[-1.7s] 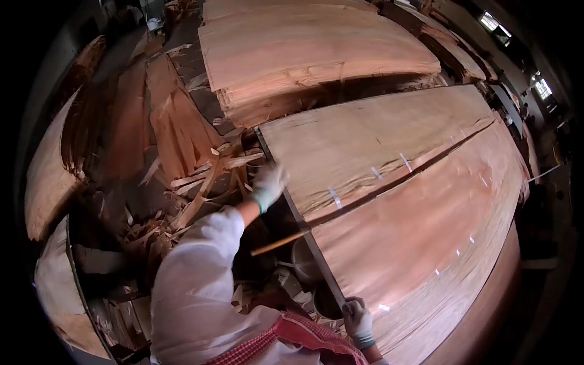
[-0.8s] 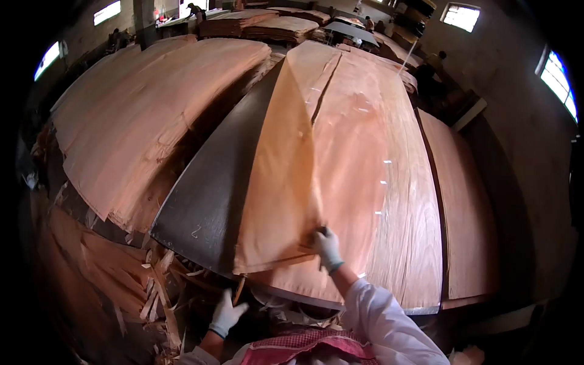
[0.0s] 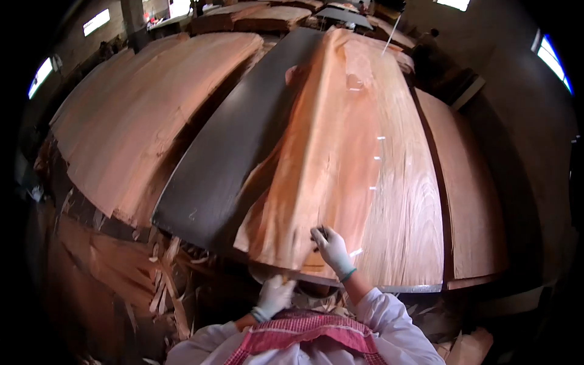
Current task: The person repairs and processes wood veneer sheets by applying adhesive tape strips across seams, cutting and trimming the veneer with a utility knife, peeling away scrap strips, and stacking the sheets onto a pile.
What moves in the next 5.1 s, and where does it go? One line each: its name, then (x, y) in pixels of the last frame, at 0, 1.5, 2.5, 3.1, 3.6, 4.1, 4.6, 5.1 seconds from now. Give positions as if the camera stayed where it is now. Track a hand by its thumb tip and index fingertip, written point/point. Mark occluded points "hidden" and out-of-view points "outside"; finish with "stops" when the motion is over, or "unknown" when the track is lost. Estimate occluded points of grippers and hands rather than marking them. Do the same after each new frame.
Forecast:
taped pink and tan veneer sheet: (342, 164) (366, 187) (409, 191) (434, 209) (421, 205) (419, 182) (420, 177) (403, 186)
long thin bamboo stick: (285, 276) hidden (457, 314) (476, 296) hidden hidden hidden hidden
small dark utility knife: (322, 233) (405, 246) (472, 253) (483, 249) (444, 262) (450, 261) (458, 278) (430, 283)
wide pale veneer scrap strip: hidden (266, 157) (282, 140) stops
narrow pale veneer scrap strip: hidden hidden (363, 176) (386, 176) (367, 178) (313, 162) (328, 152) (330, 150)
left hand: (293, 282)/(290, 287) (217, 250)/(215, 248) (258, 250)/(259, 241) (360, 254)/(355, 249) (325, 257)/(322, 255) (227, 292)/(225, 288) (278, 244)/(270, 233) (325, 223)/(313, 212)
right hand: (313, 230)/(314, 234) (394, 244)/(392, 251) (463, 252)/(466, 261) (479, 249)/(481, 253) (440, 263)/(441, 263) (447, 259)/(449, 262) (455, 278)/(458, 276) (428, 284)/(433, 282)

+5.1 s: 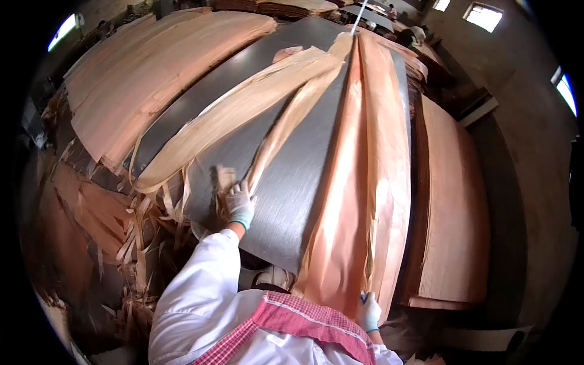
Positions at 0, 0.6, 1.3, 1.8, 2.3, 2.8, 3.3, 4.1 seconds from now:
taped pink and tan veneer sheet: (351, 178) (356, 168) (365, 173) (407, 207) (464, 229) (479, 217) (491, 221) (493, 235)
long thin bamboo stick: hidden hidden hidden (412, 357) (472, 341) (503, 309) (504, 290) hidden
small dark utility knife: (363, 297) (358, 293) (383, 305) (431, 312) (491, 302) (514, 276) (512, 266) (507, 275)
narrow pale veneer scrap strip: (283, 128) (275, 147) (274, 155) (273, 144) (270, 138) stops
left hand: (255, 197)/(244, 184) (197, 270)/(194, 263) (254, 223)/(245, 205) (268, 226)/(258, 210) (352, 284)/(346, 274) (423, 287)/(422, 289) (438, 252)/(435, 248) (444, 269)/(442, 266)
right hand: (361, 298)/(367, 297) (355, 295)/(363, 294) (378, 303)/(382, 306) (425, 310)/(424, 312) (486, 301)/(483, 304) (510, 275)/(508, 277) (508, 266)/(508, 269) (505, 274)/(506, 275)

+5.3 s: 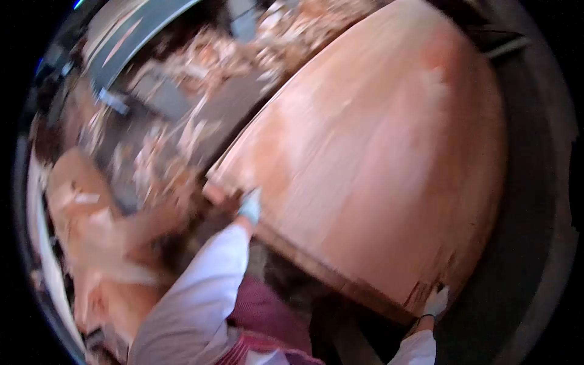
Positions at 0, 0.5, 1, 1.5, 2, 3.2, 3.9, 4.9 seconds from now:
taped pink and tan veneer sheet: (374, 164) (361, 170) (355, 196) (365, 212) (386, 213) (413, 175) (395, 147) (395, 147)
long thin bamboo stick: hidden hidden (386, 319) (391, 317) hidden (440, 317) (501, 242) (320, 28)
small dark utility knife: (440, 287) (418, 285) (412, 283) (415, 283) (388, 314) (404, 364) (402, 363) (322, 297)
left hand: (259, 188)/(260, 190) (251, 191)/(251, 191) (250, 200)/(248, 201) (245, 198)/(244, 202) (292, 242)/(291, 233) (324, 262)/(329, 247) (405, 297)/(396, 290) (284, 77)/(277, 88)
right hand: (437, 286)/(444, 287) (414, 283)/(421, 284) (409, 284)/(414, 285) (412, 284)/(418, 285) (386, 311)/(397, 312) (407, 362)/(408, 364) (406, 358)/(403, 356) (316, 299)/(321, 297)

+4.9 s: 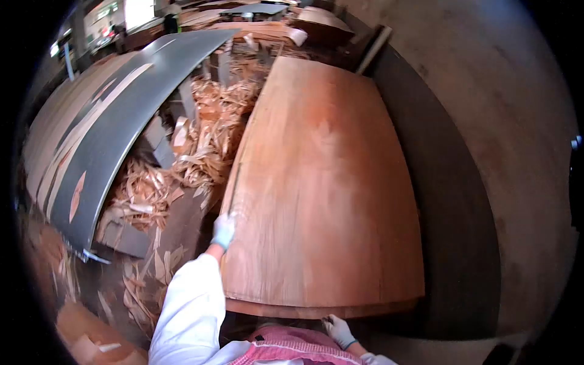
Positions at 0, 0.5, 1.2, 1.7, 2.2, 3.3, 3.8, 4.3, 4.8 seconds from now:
long thin bamboo stick: (238, 169) (257, 164) (246, 162) (205, 236) (153, 286) (31, 200) hidden hidden hidden
small dark utility knife: (328, 319) (342, 334) (341, 354) (315, 345) (205, 307) (75, 186) (58, 186) (45, 184) (37, 182)
wide pale veneer scrap strip: (68, 128) (68, 128) (68, 128) (68, 128) (68, 128) (68, 128) (68, 128) (58, 184) (43, 183)
narrow pale veneer scrap strip: (82, 132) (82, 132) (82, 132) (82, 132) (82, 132) (82, 132) (98, 174) (77, 157) hidden
leaf-shaped reddish veneer piece: (78, 195) (78, 195) (78, 195) (78, 195) (78, 195) (75, 201) (57, 205) hidden hidden
left hand: (234, 214)/(231, 220) (216, 214)/(212, 222) (219, 217)/(219, 229) (183, 337)/(184, 339) (140, 340)/(142, 342) unknown
right hand: (325, 322)/(327, 320) (340, 335)/(342, 336) (336, 355)/(339, 354) (310, 347)/(312, 344) (198, 304)/(200, 310) (73, 191)/(76, 180) (57, 189)/(59, 181) (46, 182)/(46, 179) (42, 213)/(44, 212)

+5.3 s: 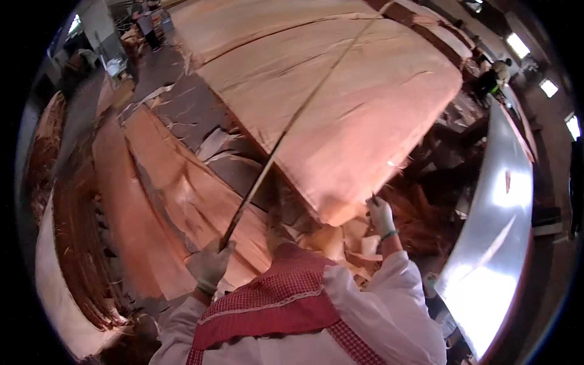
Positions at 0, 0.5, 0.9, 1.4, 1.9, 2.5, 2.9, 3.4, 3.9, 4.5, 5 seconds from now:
long thin bamboo stick: (285, 135) (288, 70) (286, 64) (294, 78) (290, 73) (231, 112) (226, 89) hidden hidden hidden hidden
small dark utility knife: (374, 199) (282, 136) (274, 101) (232, 76) (282, 100) (244, 70) (236, 65) (246, 88) (231, 75) (204, 46) (241, 75)
split tan veneer sheet: (338, 105) (338, 105) (292, 45) (275, 35) (277, 47) (268, 36) (261, 35) (256, 29) (257, 36) (255, 29) (243, 39)
left hand: (231, 244)/(227, 247) (209, 138)/(202, 145) (218, 105)/(218, 108) (221, 130)/(224, 128) (227, 113)/(226, 116) (227, 115)/(225, 116) (223, 88)/(220, 96) (199, 56)/(195, 61) (204, 81)/(203, 82) (205, 77)/(204, 82) (201, 59)/(198, 68)
right hand: (366, 201)/(366, 203) (272, 131)/(272, 135) (265, 96)/(270, 99) (230, 76)/(234, 80) (270, 97)/(279, 103) (242, 71)/(246, 73) (229, 63)/(234, 70) (240, 85)/(243, 91) (226, 70)/(233, 80) (205, 48)/(207, 49) (235, 73)/(240, 78)

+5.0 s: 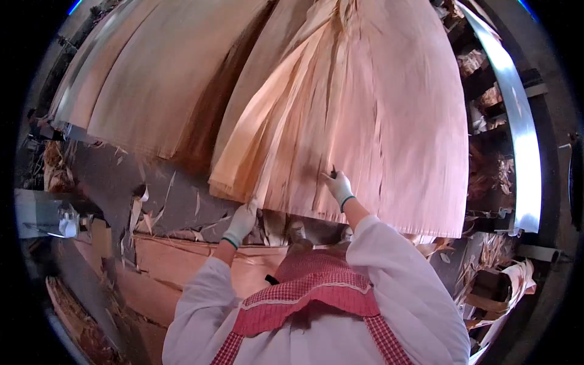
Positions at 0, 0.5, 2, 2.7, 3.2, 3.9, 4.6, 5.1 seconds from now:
long thin bamboo stick: hidden hidden hidden hidden hidden hidden (524, 247) (527, 232)
small dark utility knife: (333, 172) (280, 157) (492, 229) (505, 344) (537, 279) (530, 222) (530, 215) (538, 214)
split tan veneer sheet: (278, 105) (276, 107) (466, 137) (531, 249) (547, 204) (528, 185) (531, 184) (531, 177)
left hand: (256, 199)/(256, 209) (280, 215)/(268, 214) (362, 235)/(363, 244) (492, 272)/(487, 276) (509, 233)/(506, 236) (513, 223)/(511, 227) (520, 224)/(519, 226) (522, 189)/(517, 186)
right hand: (324, 175)/(332, 176) (275, 160)/(276, 153) (490, 234)/(497, 234) (504, 344)/(510, 340) (536, 280)/(537, 280) (528, 222)/(527, 224) (530, 215)/(527, 214) (537, 212)/(536, 213)

